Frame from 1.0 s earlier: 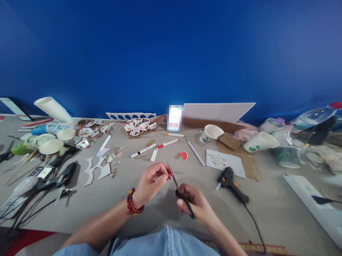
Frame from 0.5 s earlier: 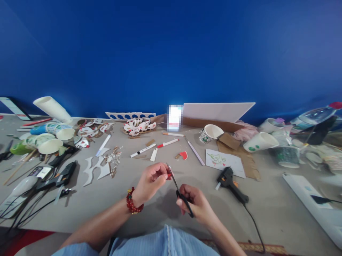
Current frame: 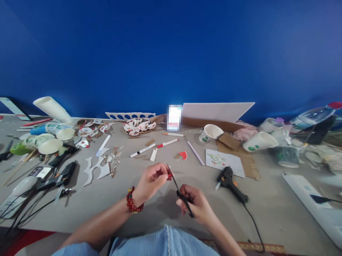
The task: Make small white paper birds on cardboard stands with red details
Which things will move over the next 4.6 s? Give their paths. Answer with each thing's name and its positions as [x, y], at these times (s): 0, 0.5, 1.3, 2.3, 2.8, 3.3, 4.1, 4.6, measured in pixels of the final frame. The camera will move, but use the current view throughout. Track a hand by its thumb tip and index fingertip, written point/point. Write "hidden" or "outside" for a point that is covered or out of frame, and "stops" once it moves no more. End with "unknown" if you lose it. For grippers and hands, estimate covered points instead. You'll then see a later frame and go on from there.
black-handled scissors: [178, 191] [194, 180] [193, 187] stops
black hot glue gun with orange trigger: [229, 183] [229, 183] [229, 183] [229, 183] [229, 183] [229, 183] [233, 177] [199, 170]
tiny red paper piece: [169, 174] [171, 178] [176, 187] [179, 185] [177, 185] [177, 184] [173, 180] [163, 172]
left hand: [169, 175]/[167, 179] [171, 176]/[167, 181] [178, 186]/[174, 191] [177, 190]/[181, 188] [175, 182]/[177, 187] [174, 184]/[176, 188] [170, 179]/[173, 181] [157, 175]/[164, 174]
right hand: [174, 202]/[184, 202] [190, 185]/[199, 189] [187, 190]/[181, 188] [182, 184]/[182, 188] [179, 186]/[179, 187] [214, 184]/[214, 179] [234, 183]/[236, 175] [191, 175]/[192, 179]

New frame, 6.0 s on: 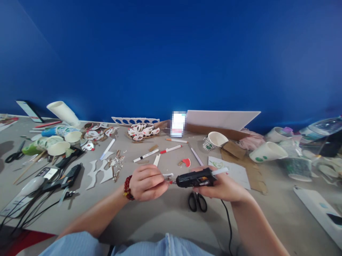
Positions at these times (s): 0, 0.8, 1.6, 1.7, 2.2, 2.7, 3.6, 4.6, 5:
black hot glue gun with orange trigger: [198, 178] [196, 180] [196, 180] [196, 179] [196, 180] [197, 179] [196, 179] [228, 184] [237, 191]
tiny red paper piece: [171, 183] [171, 183] [171, 184] [171, 183] [171, 183] [170, 183] [170, 181] [162, 174] [156, 172]
left hand: [166, 184]/[166, 189] [167, 183]/[166, 188] [167, 184]/[167, 187] [167, 183]/[167, 187] [167, 183]/[167, 186] [167, 183]/[167, 187] [166, 181]/[166, 184] [157, 175]/[161, 174] [154, 173]/[156, 174]
right hand: [195, 188]/[190, 178] [195, 188]/[189, 176] [196, 189]/[190, 175] [196, 188]/[190, 174] [196, 189]/[190, 175] [197, 189]/[191, 179] [196, 187]/[190, 174] [233, 192]/[232, 185] [244, 200]/[244, 193]

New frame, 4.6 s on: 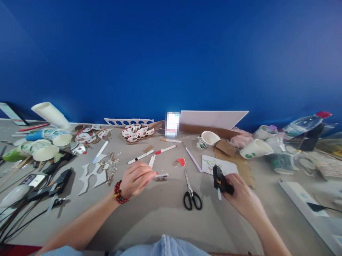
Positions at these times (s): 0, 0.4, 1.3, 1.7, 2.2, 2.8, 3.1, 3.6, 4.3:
black hot glue gun with orange trigger: [221, 181] [228, 187] stops
tiny red paper piece: [157, 175] [151, 173] [152, 176] [157, 182] stops
left hand: [151, 176]/[156, 175] [149, 174]/[151, 175] [151, 176]/[149, 178] [156, 181]/[154, 183] [156, 181]/[155, 183] [156, 182]/[154, 183] [156, 182]/[154, 183] [156, 181]/[155, 182] [158, 182]/[156, 183]
right hand: [225, 189]/[224, 182] [236, 195]/[235, 189] [166, 177]/[166, 178] [166, 180]/[166, 180] stops

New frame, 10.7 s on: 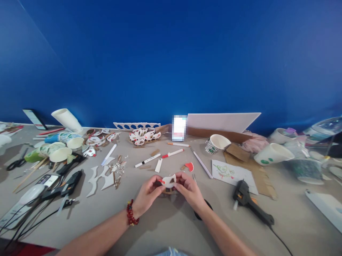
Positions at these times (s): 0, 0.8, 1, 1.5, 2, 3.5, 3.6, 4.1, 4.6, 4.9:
white paper bird on cardboard stand: [169, 183] [169, 183] [170, 183] [165, 186] [136, 145] [148, 136] [148, 135] [148, 136] hidden hidden
left hand: [165, 186]/[164, 185] [162, 183]/[164, 186] [164, 185]/[165, 185] [163, 188]/[163, 185] [136, 146]/[135, 147] [150, 140]/[150, 142] [150, 141]/[150, 143] [148, 140]/[149, 142] [146, 140]/[147, 140] [155, 170]/[157, 168]

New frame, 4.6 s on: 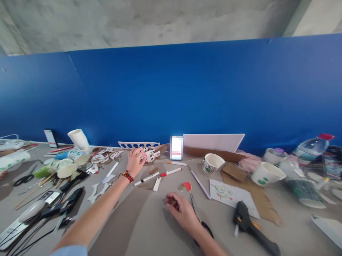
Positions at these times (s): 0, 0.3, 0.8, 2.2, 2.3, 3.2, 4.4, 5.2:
black-handled scissors: [198, 217] [198, 217] [198, 217] [215, 220] [215, 221] [213, 223] stops
white foam board sheet: [212, 143] [212, 143] [212, 143] [212, 143] [212, 143] [212, 143] [211, 143] [197, 163]
left hand: [146, 157]/[147, 157] [153, 187]/[155, 186] [154, 196]/[160, 189] [172, 232]/[176, 199] [166, 224]/[168, 192] [171, 223]/[175, 194] [171, 220]/[176, 198] [151, 182]/[159, 174]
right hand: [170, 206]/[166, 201] [171, 198]/[169, 197] [190, 181]/[188, 183] [185, 215]/[180, 196] [182, 220]/[179, 197] [172, 216]/[173, 194] [212, 136]/[209, 135] [219, 158]/[220, 157]

